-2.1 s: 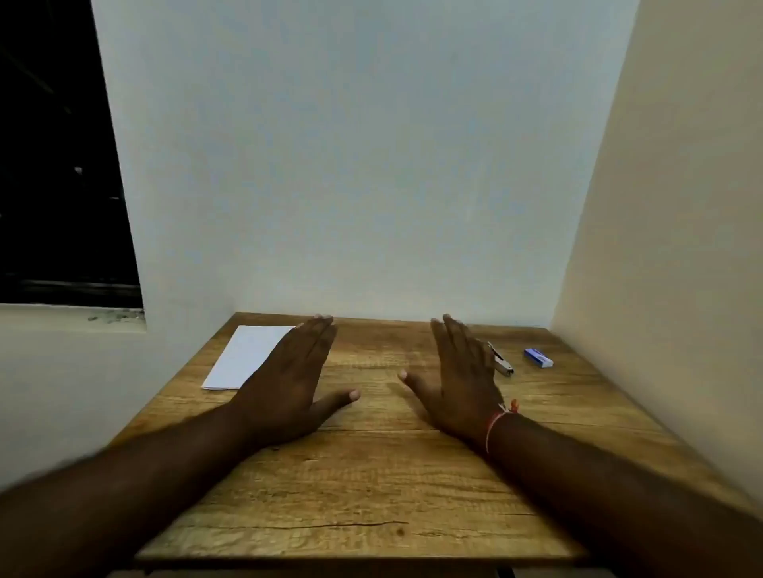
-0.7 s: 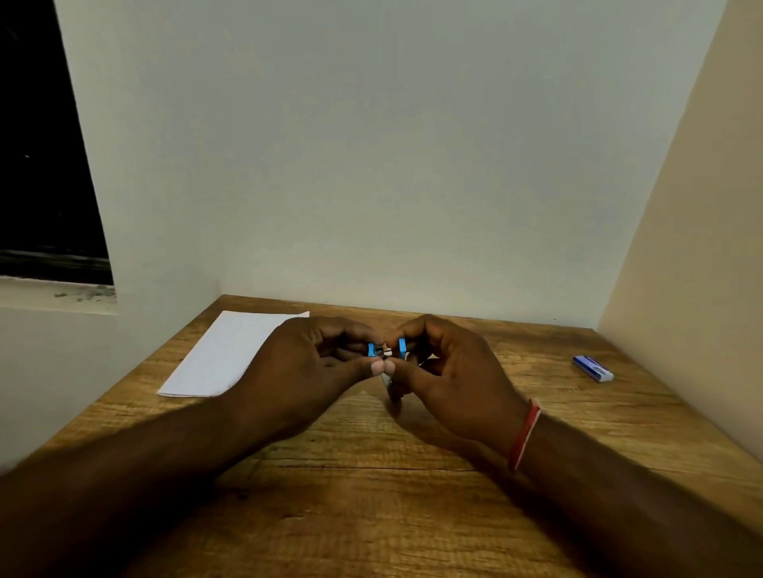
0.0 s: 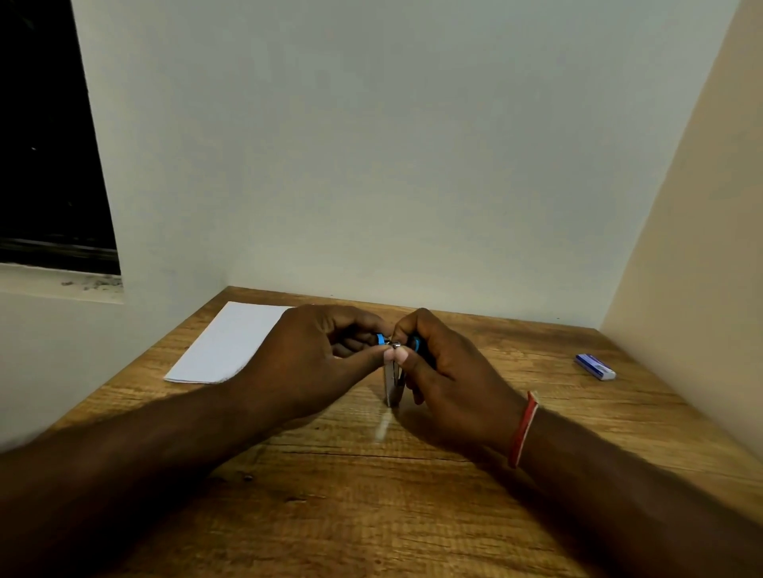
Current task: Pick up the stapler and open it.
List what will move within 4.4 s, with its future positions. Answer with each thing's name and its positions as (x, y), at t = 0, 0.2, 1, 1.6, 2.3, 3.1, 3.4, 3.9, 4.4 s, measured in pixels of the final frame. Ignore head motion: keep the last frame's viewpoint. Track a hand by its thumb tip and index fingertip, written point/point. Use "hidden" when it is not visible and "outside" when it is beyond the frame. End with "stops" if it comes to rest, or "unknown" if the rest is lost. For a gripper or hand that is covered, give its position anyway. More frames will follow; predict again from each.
metal stapler with blue tips: (393, 369) (391, 368) (395, 374) (396, 378) (391, 386) (387, 377) (380, 366) (371, 367) (370, 369)
left hand: (400, 348)/(395, 333) (396, 348)/(388, 327) (375, 353)/(362, 338) (393, 388)/(402, 335) (390, 401)/(410, 357) (384, 363)/(368, 370) (373, 349)/(365, 355) (372, 350)/(382, 374) (368, 344)/(382, 370)
right hand: (398, 348)/(399, 351) (397, 348)/(393, 348) (419, 340)/(415, 342) (432, 343)/(418, 342) (417, 357)/(406, 355) (431, 342)/(418, 341) (433, 321)/(423, 320) (431, 322)/(422, 312) (424, 321)/(425, 268)

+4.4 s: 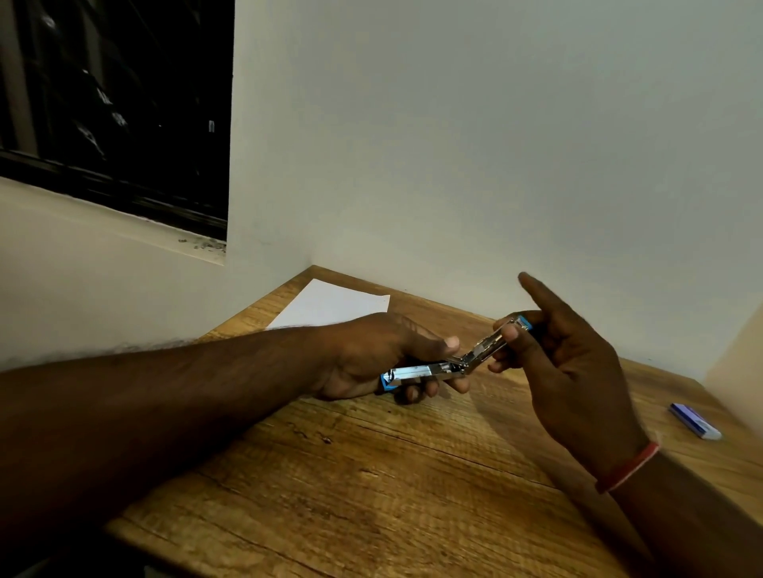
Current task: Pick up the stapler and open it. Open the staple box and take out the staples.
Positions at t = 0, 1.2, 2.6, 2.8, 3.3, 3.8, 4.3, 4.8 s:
metal stapler with blue tips: (458, 365) (455, 379) (462, 385) (469, 385) (478, 390) stops
small blue and white staple box: (695, 421) (695, 421) (695, 421) (695, 421) (695, 421) (674, 410) (496, 343) (491, 359)
left hand: (450, 342)/(457, 371) (444, 378)/(454, 352) (454, 344)/(449, 357) (459, 346)/(452, 361) (465, 337)/(454, 356) (444, 309)/(443, 320) (460, 319)/(455, 334) (466, 340)/(456, 351)
right hand: (514, 330)/(525, 276) (477, 403)/(482, 389) (483, 372)/(472, 381) (483, 372)/(471, 378) (497, 361)/(491, 367) (652, 415)/(697, 431) (483, 354)/(490, 334) (471, 364)/(474, 339)

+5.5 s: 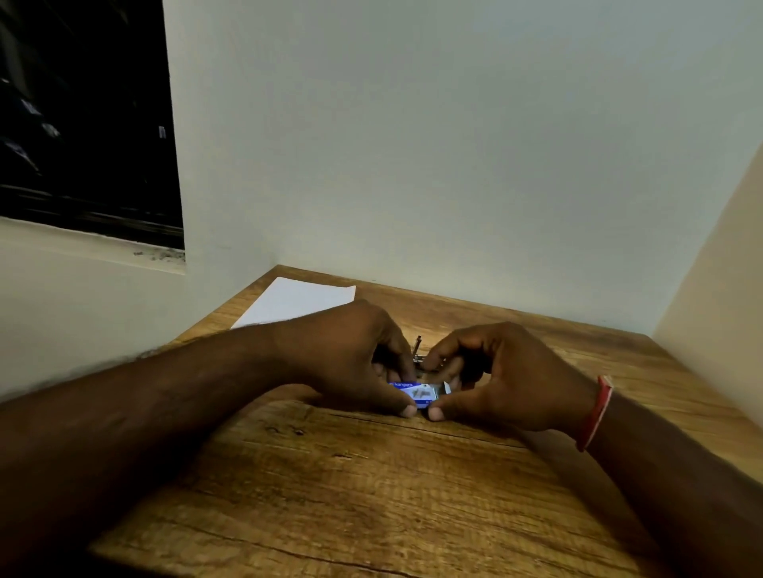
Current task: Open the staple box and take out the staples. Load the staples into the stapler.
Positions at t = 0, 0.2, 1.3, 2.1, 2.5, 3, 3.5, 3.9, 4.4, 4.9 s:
metal stapler with blue tips: (417, 358) (417, 358) (417, 358) (417, 358) (417, 358) (417, 358) (417, 358) (417, 358) (416, 374) (417, 371)
small blue and white staple box: (416, 393) (408, 402) stops
short strip of staples: hidden hidden hidden (428, 399) (434, 346) (438, 328) (436, 331) (430, 355) stops
left hand: (411, 406)/(411, 383) (401, 408)/(398, 388) (403, 407)/(395, 386) (403, 411)/(393, 390) (426, 355)/(429, 342) (428, 324)/(424, 337) (426, 325)/(423, 341) (413, 348)/(419, 321) (412, 352)/(429, 329) (408, 353)/(426, 332)
right hand: (435, 414)/(429, 367) (437, 421)/(431, 378) (443, 421)/(433, 386) (435, 392)/(438, 397) (445, 341)/(437, 354) (446, 340)/(439, 320) (448, 334)/(440, 321) (438, 354)/(426, 343) (440, 361)/(425, 352) (435, 357)/(421, 349)

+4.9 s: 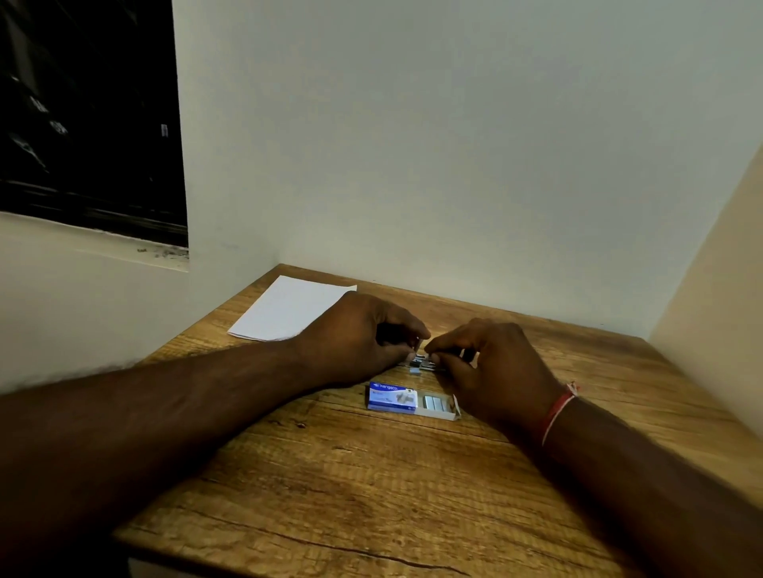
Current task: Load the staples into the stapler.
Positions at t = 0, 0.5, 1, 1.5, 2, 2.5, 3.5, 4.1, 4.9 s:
left hand: (409, 350)/(427, 329) (410, 350)/(427, 328) (412, 351)/(426, 330) (413, 345)/(418, 333) (418, 346)/(424, 337) (424, 342)/(431, 332) (401, 336)/(413, 328) (407, 363)/(392, 361) (392, 403)/(387, 377)
right hand: (435, 354)/(422, 346) (435, 357)/(422, 349) (439, 371)/(423, 354) (442, 371)/(438, 356) (460, 371)/(455, 361) (463, 371)/(459, 361) (456, 367)/(457, 358) (419, 364)/(406, 357) (432, 369)/(413, 342)

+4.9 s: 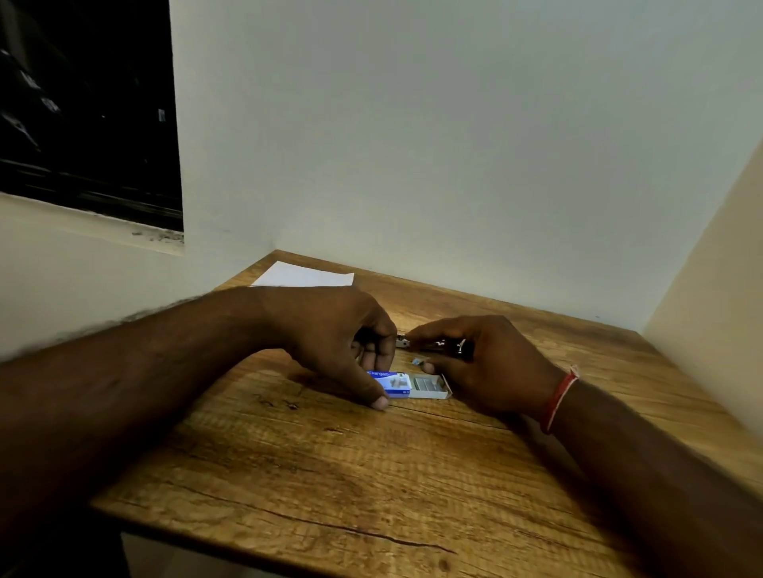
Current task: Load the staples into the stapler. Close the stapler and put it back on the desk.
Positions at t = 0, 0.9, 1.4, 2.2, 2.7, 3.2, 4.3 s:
small blue and white staple box: (399, 385) (401, 382) (399, 382) (400, 378) (401, 377) (402, 377) (535, 323)
left hand: (387, 393)/(384, 367) (387, 385)/(379, 364) (380, 386)/(376, 363) (389, 383)/(383, 365) (393, 380)/(386, 362) (396, 383)/(388, 364) (405, 352)/(400, 326)
right hand: (429, 360)/(411, 333) (433, 368)/(417, 310) (445, 397)/(430, 360) (432, 392)/(434, 370) (435, 386)/(428, 371) (428, 387)/(421, 367) (538, 337)/(545, 326)

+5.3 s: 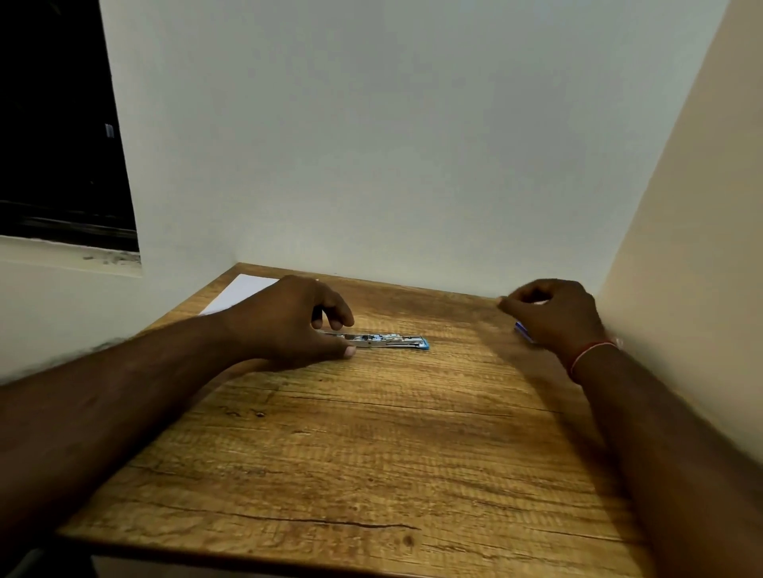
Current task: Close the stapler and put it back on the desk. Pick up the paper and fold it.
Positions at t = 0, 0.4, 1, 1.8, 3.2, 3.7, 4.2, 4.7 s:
metal stapler with blue tips: (374, 341) (365, 339) (370, 331) (380, 322) (424, 341) stops
white paper: (241, 292) (241, 292) (241, 292) (241, 292) (348, 249) (374, 249) (390, 232) (390, 211)
left hand: (353, 348)/(350, 324) (335, 346)/(330, 334) (360, 315)/(352, 303) (379, 336)/(377, 321) (299, 226)/(302, 236) (316, 231)/(319, 243) (322, 233)/(327, 248) (329, 236)/(331, 249)
right hand: (500, 302)/(510, 306) (393, 351)/(397, 332) (405, 331)/(406, 321) (389, 326)/(382, 311) (427, 271)/(420, 276) (429, 277)/(421, 284) (438, 270)/(429, 275) (443, 266)/(436, 269)

